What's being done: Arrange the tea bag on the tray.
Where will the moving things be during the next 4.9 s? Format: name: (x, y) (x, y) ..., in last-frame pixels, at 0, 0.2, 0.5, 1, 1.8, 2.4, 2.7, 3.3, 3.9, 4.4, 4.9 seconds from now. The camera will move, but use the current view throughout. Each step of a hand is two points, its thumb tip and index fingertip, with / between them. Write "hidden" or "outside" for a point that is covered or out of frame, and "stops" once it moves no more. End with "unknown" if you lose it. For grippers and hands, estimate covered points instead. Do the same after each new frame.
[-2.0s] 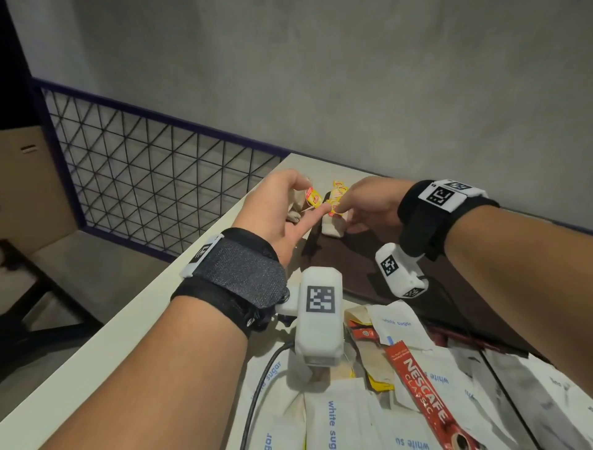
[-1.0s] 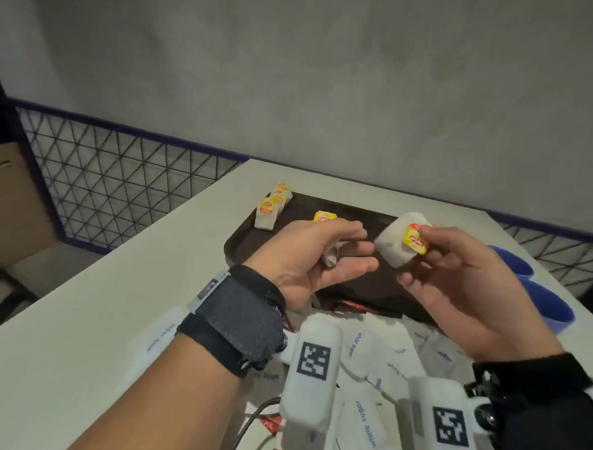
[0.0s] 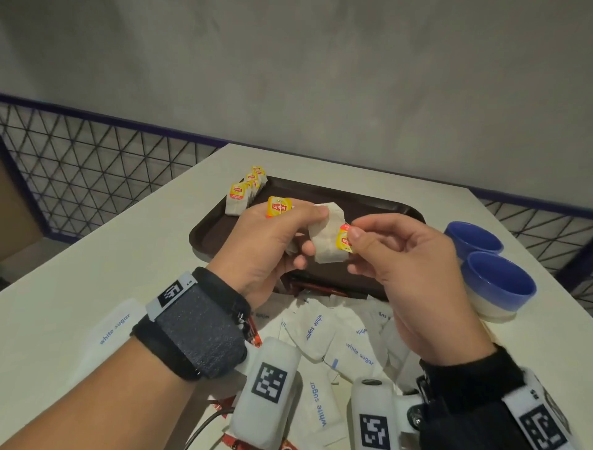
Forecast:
Lipton tea bag with yellow tag: (329, 233) (316, 217) (313, 205) (317, 213) (326, 217) (331, 270) (326, 269) (350, 252) (353, 242) (348, 251) (348, 251)
Lipton tea bag with yellow tag: (280, 210) (266, 202) (258, 198) (266, 195) (275, 200) (300, 228) (296, 224) (275, 207) (304, 229) (305, 231) (303, 226)
left hand: (323, 210)/(327, 214) (310, 198)/(310, 200) (303, 186)/(301, 191) (310, 191)/(315, 198) (318, 195)/(324, 203) (346, 241)/(345, 250) (337, 230)/(336, 251) (316, 207)/(315, 215) (350, 256)/(342, 239) (352, 254)/(346, 249) (339, 237)/(343, 244)
right hand: (354, 232)/(353, 224) (352, 236)/(351, 226) (335, 252)/(335, 241) (342, 250)/(338, 236) (328, 267)/(323, 254) (355, 241)/(343, 230) (345, 249)/(335, 234) (358, 237)/(355, 236) (373, 226)/(357, 222) (363, 230)/(357, 225) (360, 231)/(362, 223)

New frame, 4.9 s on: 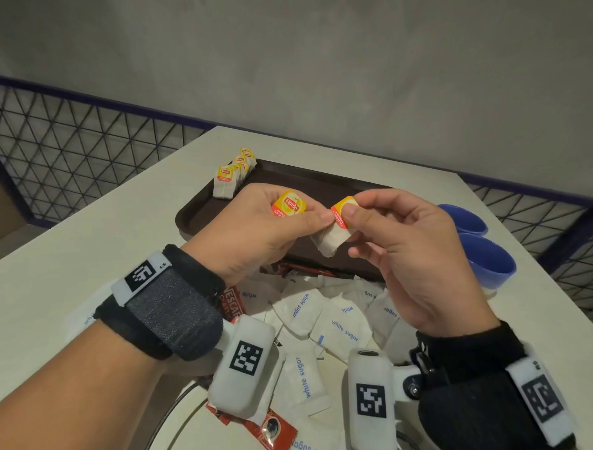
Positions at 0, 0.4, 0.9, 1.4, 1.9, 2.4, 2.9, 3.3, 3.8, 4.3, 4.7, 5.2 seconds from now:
Lipton tea bag with yellow tag: (335, 229) (337, 233) (341, 227) (335, 230) (338, 233) (341, 234) (341, 234) (337, 235) (340, 227) (309, 177) (221, 189) (220, 189)
Lipton tea bag with yellow tag: (289, 205) (293, 211) (290, 208) (289, 207) (293, 212) (297, 215) (299, 215) (291, 206) (295, 203) (61, 95) (134, 173) (151, 176)
left hand: (326, 215)/(329, 223) (332, 224)/(331, 233) (332, 233)/(330, 228) (326, 228)/(327, 228) (331, 234)/(334, 234) (331, 233)/(332, 236) (336, 228)/(336, 237) (334, 221)/(331, 211) (340, 223)/(335, 201) (124, 86)/(108, 98) (151, 148)/(148, 160) (147, 169)/(159, 169)
right hand: (346, 210)/(349, 202) (344, 209)/(348, 202) (352, 206)/(351, 195) (346, 206)/(349, 198) (343, 208)/(349, 202) (344, 210)/(354, 201) (344, 212)/(350, 202) (344, 213)/(354, 201) (347, 211)/(344, 206) (319, 164)/(318, 166) (225, 185)/(224, 180) (223, 188)/(227, 179)

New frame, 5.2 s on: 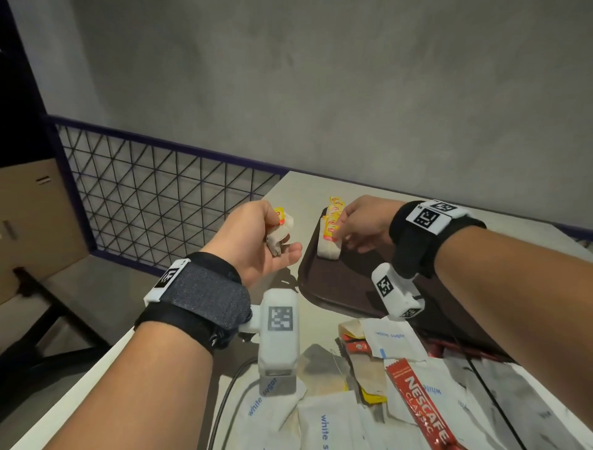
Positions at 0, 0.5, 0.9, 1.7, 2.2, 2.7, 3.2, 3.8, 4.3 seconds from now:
Lipton tea bag with yellow tag: (279, 231) (357, 229) (515, 282) (519, 299) (519, 295) (534, 299) (537, 294) (535, 284) (367, 260)
left hand: (278, 224)/(285, 223) (363, 225)/(367, 224) (528, 282)/(506, 260) (525, 291)/(519, 281) (515, 274)/(515, 276) (538, 280)/(524, 275) (527, 282)/(522, 273) (418, 100)/(447, 127) (253, 163)/(252, 167)
right hand: (332, 241)/(338, 232) (436, 234)/(411, 245) (580, 271)/(512, 273) (538, 282)/(532, 279) (553, 283)/(544, 278) (564, 279)/(557, 268) (553, 276)/(540, 273) (558, 283)/(542, 278) (371, 259)/(374, 255)

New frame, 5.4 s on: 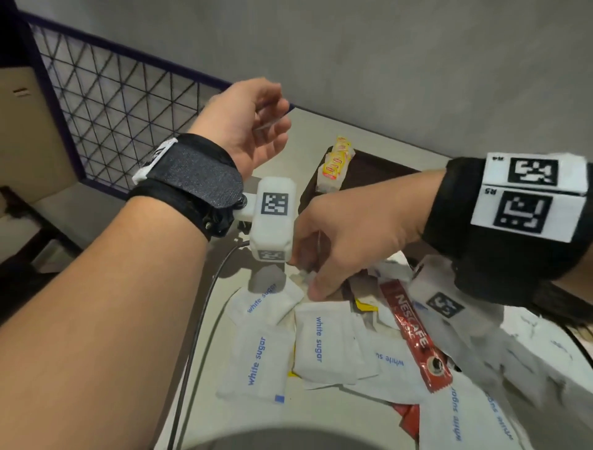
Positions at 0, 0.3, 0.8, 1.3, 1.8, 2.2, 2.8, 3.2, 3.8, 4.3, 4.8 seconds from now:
Lipton tea bag with yellow tag: hidden hidden hidden (432, 205) (580, 182) (558, 204) (541, 212) outside (558, 211) (542, 223) (531, 195)
bunch of tea bags: (301, 276) (311, 281) (317, 281) (400, 243) (550, 198) (515, 197) (495, 191) (472, 186) (478, 181) (495, 184) (479, 175)
left hand: (280, 91)/(280, 95) (280, 97)/(283, 100) (280, 98)/(282, 101) (332, 52)/(330, 60) outside/(582, 166) (543, 201)/(555, 216) (534, 189)/(527, 201) (503, 185)/(502, 198) (517, 183)/(498, 191) (559, 193)/(517, 197) (516, 185)/(513, 189)
right hand: (301, 290)/(293, 268) (322, 306)/(313, 280) (308, 304)/(301, 279) (437, 232)/(418, 217) outside/(550, 184) (555, 209)/(546, 212) (563, 209)/(522, 213) outside/(588, 204) (561, 207)/(553, 209) (549, 232)/(562, 199) (558, 208)/(562, 198)

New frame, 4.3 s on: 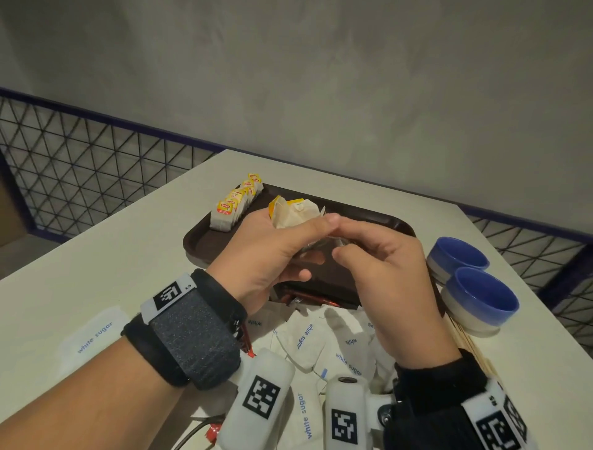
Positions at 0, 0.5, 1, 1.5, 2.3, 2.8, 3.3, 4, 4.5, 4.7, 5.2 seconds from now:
Lipton tea bag with yellow tag: (331, 241) (326, 219) (322, 221) (327, 216) (308, 205) (291, 198) (308, 196) (343, 273) (344, 279) (340, 276) (339, 270)
bunch of tea bags: (294, 212) (285, 207) (281, 203) (278, 201) (257, 190) (244, 192) (257, 188) (315, 231) (315, 232) (312, 228) (310, 222)
left hand: (335, 216)/(328, 221) (319, 211)/(321, 215) (322, 208)/(316, 211) (322, 203)/(319, 208) (301, 186)/(299, 189) (287, 182)/(284, 188) (302, 180)/(297, 188) (359, 261)/(350, 260) (365, 265)/(344, 260) (355, 257)/(339, 252) (346, 249)/(335, 248)
right hand: (340, 248)/(320, 222) (336, 228)/(347, 219) (343, 222)/(346, 221) (339, 232)/(334, 231) (342, 240)/(337, 233) (409, 248)/(403, 254) (336, 251)/(338, 254) (356, 230)/(348, 227) (348, 238)/(339, 232) (349, 237)/(340, 229) (350, 235)/(330, 240)

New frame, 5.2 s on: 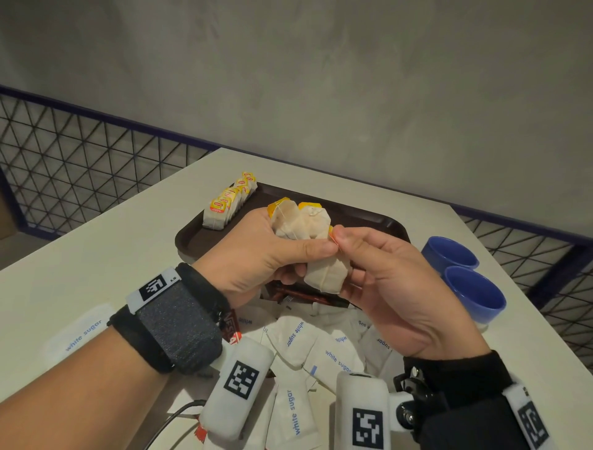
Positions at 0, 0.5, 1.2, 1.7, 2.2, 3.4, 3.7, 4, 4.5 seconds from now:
Lipton tea bag with yellow tag: (328, 268) (333, 251) (335, 243) (338, 246) (338, 247) (327, 251) (325, 255) (324, 238) (344, 235)
bunch of tea bags: (299, 221) (283, 202) (294, 211) (296, 213) (297, 216) (285, 207) (289, 207) (278, 199) (251, 186)
left hand: (335, 248)/(324, 247) (322, 226)/(312, 217) (331, 239)/(317, 228) (332, 241)/(320, 226) (334, 243)/(318, 235) (319, 207)/(317, 217) (326, 228)/(323, 221) (318, 220)/(310, 212) (273, 168)/(270, 180)
right hand: (339, 233)/(320, 239) (346, 229)/(341, 234) (351, 223)/(339, 225) (349, 224)/(341, 224) (341, 230)/(340, 225) (341, 235)/(336, 229) (339, 233)/(334, 228) (352, 213)/(336, 217) (359, 227)/(352, 222)

